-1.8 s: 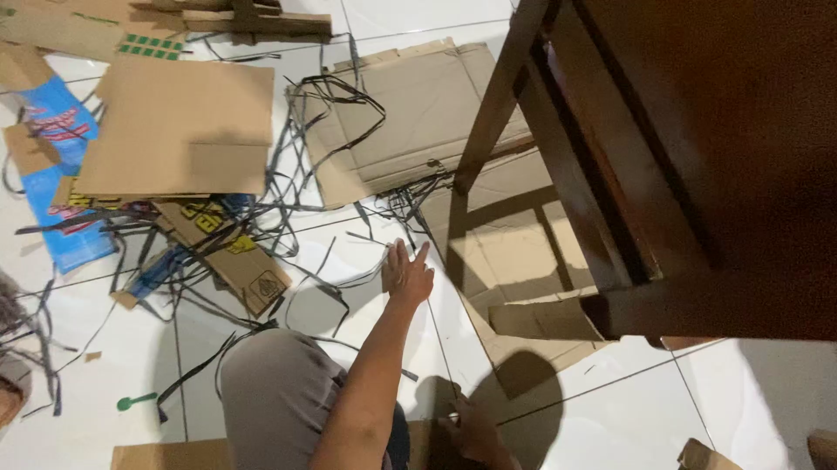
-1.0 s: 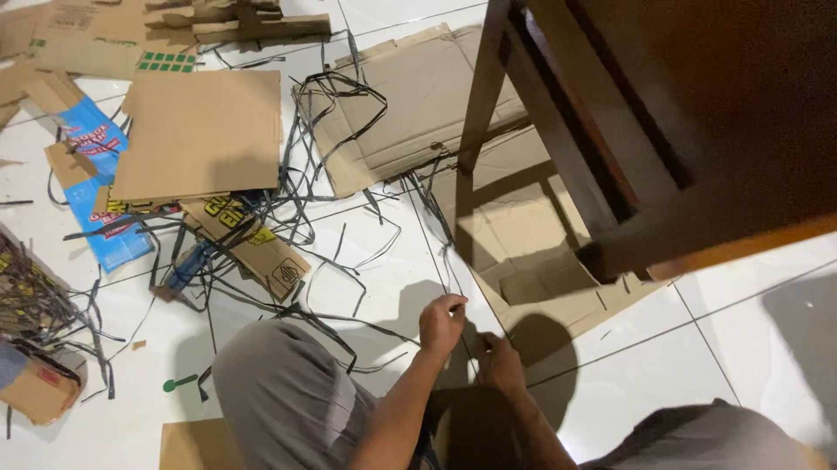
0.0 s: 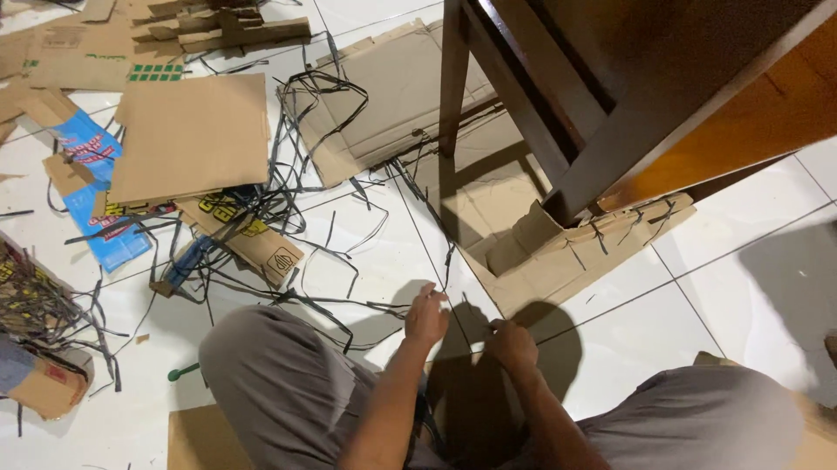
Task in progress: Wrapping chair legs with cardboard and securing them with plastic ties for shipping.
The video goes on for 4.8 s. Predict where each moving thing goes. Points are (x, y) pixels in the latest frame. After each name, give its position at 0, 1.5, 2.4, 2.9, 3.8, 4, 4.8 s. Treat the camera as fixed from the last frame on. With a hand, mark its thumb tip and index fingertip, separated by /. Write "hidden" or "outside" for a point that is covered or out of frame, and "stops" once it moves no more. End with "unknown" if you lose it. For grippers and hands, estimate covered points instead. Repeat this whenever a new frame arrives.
black plastic tie: (479, 326) (532, 298) hidden hidden (539, 237) (543, 243) (554, 248)
left hand: (446, 311)/(446, 302) (498, 300)/(498, 287) (530, 218)/(547, 209) (533, 199)/(548, 191) (531, 217)/(525, 229) (543, 233)/(541, 239) (552, 245)/(550, 245)
right hand: (494, 338)/(491, 331) (570, 294)/(575, 287) (547, 237)/(568, 234) (548, 241)/(565, 222) (550, 247)/(562, 220) (548, 246)/(559, 220) (569, 258)/(578, 240)

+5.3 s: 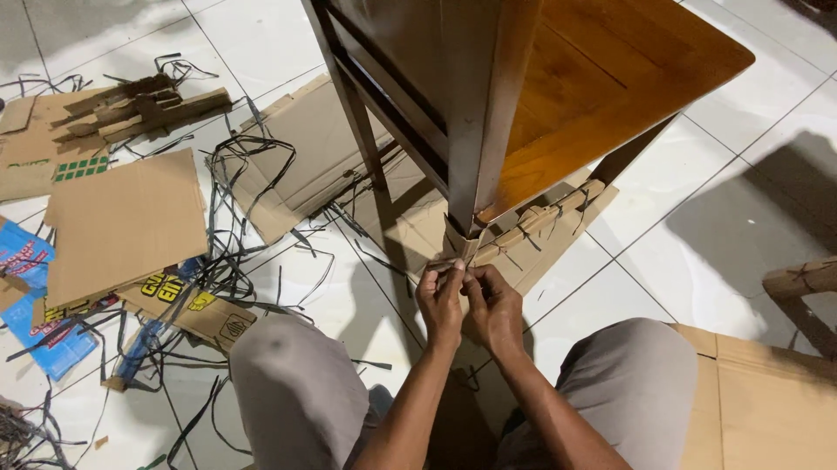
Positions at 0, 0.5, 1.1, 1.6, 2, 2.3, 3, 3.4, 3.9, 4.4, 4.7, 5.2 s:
left hand: (462, 263)/(461, 263) (459, 265)/(459, 269) (455, 275)/(460, 268) (459, 279)/(460, 268) (460, 269)/(465, 271) (456, 262)/(461, 270) (458, 264)/(459, 270) (457, 271)/(462, 275) (452, 264)/(454, 270) (446, 254)/(452, 256) (454, 259)/(460, 251) (448, 265)/(454, 265)
right hand: (467, 278)/(460, 280) (456, 302)/(450, 299) (464, 260)/(456, 267) (469, 259)/(468, 270) (479, 277)/(478, 291) (479, 289)/(483, 304) (468, 275)/(471, 275) (472, 266)/(467, 262) (464, 267)/(462, 262) stops

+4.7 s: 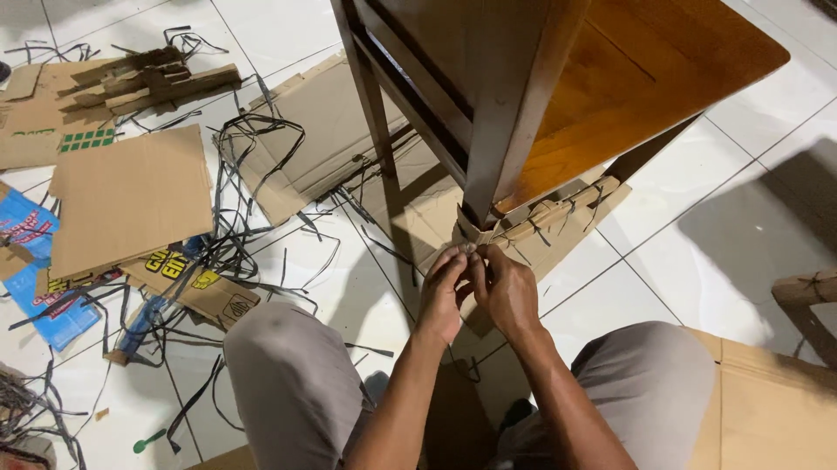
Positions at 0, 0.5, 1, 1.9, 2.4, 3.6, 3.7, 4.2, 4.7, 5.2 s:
left hand: (467, 254)/(473, 247) (460, 260)/(466, 260) (440, 237)/(441, 240) (430, 220)/(438, 243) (443, 217)/(446, 216) (453, 245)/(444, 243) (464, 254)/(443, 246) (465, 256)/(462, 254) (465, 260)/(474, 255) (466, 257)/(469, 257)
right hand: (477, 260)/(477, 259) (476, 260)/(476, 260) (500, 237)/(504, 231) (488, 256)/(475, 270) (497, 245)/(494, 269) (515, 254)/(529, 250) (499, 258)/(513, 248) (486, 268)/(483, 261) (477, 275)/(472, 270) (481, 262)/(484, 258)

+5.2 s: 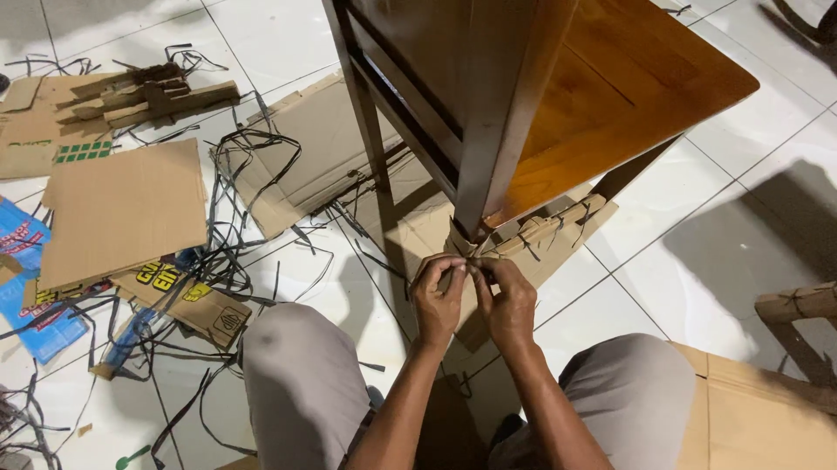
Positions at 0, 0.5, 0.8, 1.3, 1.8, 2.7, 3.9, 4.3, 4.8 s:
left hand: (458, 262)/(461, 262) (453, 262)/(457, 259) (458, 265)/(461, 267) (460, 268)/(462, 267) (444, 262)/(453, 265) (454, 256)/(452, 254) (446, 249)/(449, 252) (443, 246)/(431, 232) (480, 247)/(447, 223)
right hand: (472, 267)/(476, 263) (468, 271)/(466, 266) (467, 269)/(467, 268) (466, 270)/(467, 270) (466, 269)/(470, 271) (486, 275)/(484, 276) (479, 279)/(461, 285) (498, 266)/(483, 263) (494, 259)/(487, 261)

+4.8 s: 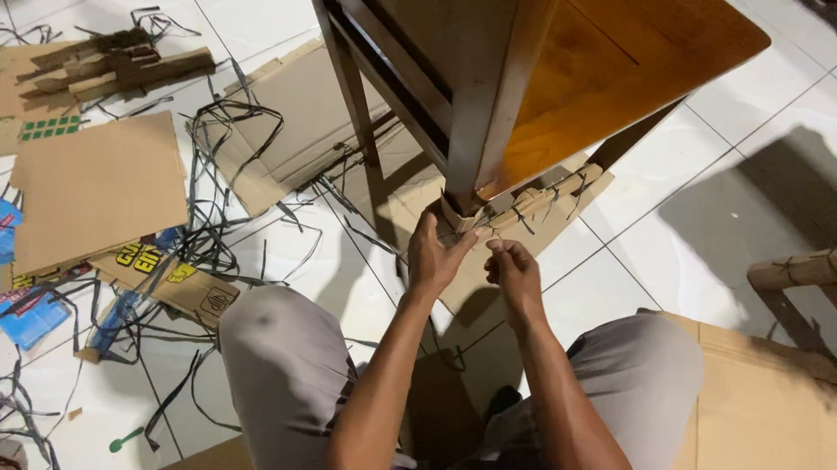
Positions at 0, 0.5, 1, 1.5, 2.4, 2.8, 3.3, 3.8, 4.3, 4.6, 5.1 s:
black plastic tie: hidden hidden hidden (350, 220) (350, 220) (365, 262) (403, 289) (438, 273) (523, 259) (484, 248) (432, 252)
bent black plastic tie: hidden hidden hidden hidden hidden (337, 267) (358, 295) (355, 283) stops
left hand: (482, 233)/(446, 209) (385, 258)/(370, 249) (390, 298)/(388, 294) (388, 294)/(383, 288) (361, 236)/(346, 217) (375, 291)/(377, 284) (424, 327)/(419, 323) (353, 297)/(355, 294) (405, 288)/(388, 267) (422, 250)/(416, 238) (416, 228)/(430, 227)
right hand: (495, 246)/(488, 248) (458, 282)/(458, 279) (421, 308)/(421, 303) (403, 346)/(411, 335) (373, 367)/(383, 324) (390, 363)/(387, 336) (423, 293)/(425, 296) (445, 287)/(443, 294) (522, 268)/(520, 273) (480, 253)/(475, 243) (428, 256)/(443, 255)

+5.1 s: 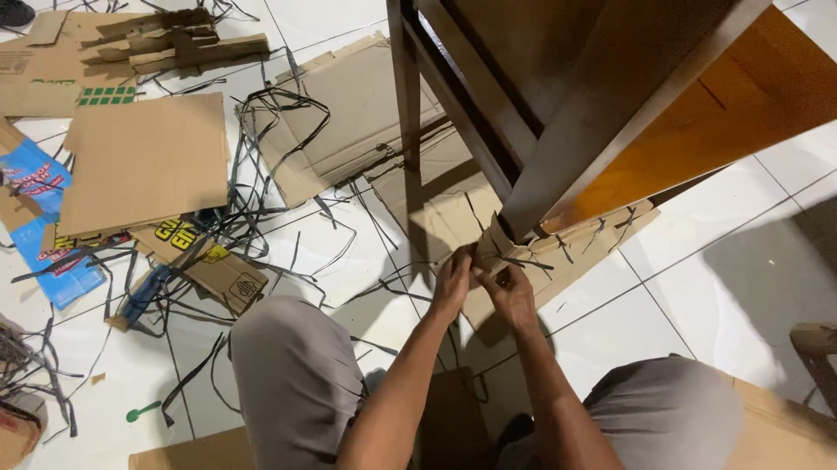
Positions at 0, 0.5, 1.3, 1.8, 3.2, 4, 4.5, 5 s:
black plastic tie: (476, 270) (476, 271) (476, 274) (484, 283) (492, 293) (487, 287) stops
left hand: (470, 247)/(482, 247) (482, 230)/(478, 235) (471, 253)/(473, 245) (471, 276)/(473, 274) (499, 294)/(493, 287) (485, 294)/(483, 284) stops
right hand: (477, 276)/(491, 276) (477, 278)/(490, 282) (480, 276)/(496, 278) (502, 285)/(508, 268) (507, 314)/(506, 305) (493, 303)/(495, 298) (499, 310)/(496, 295) (490, 297)/(486, 287)

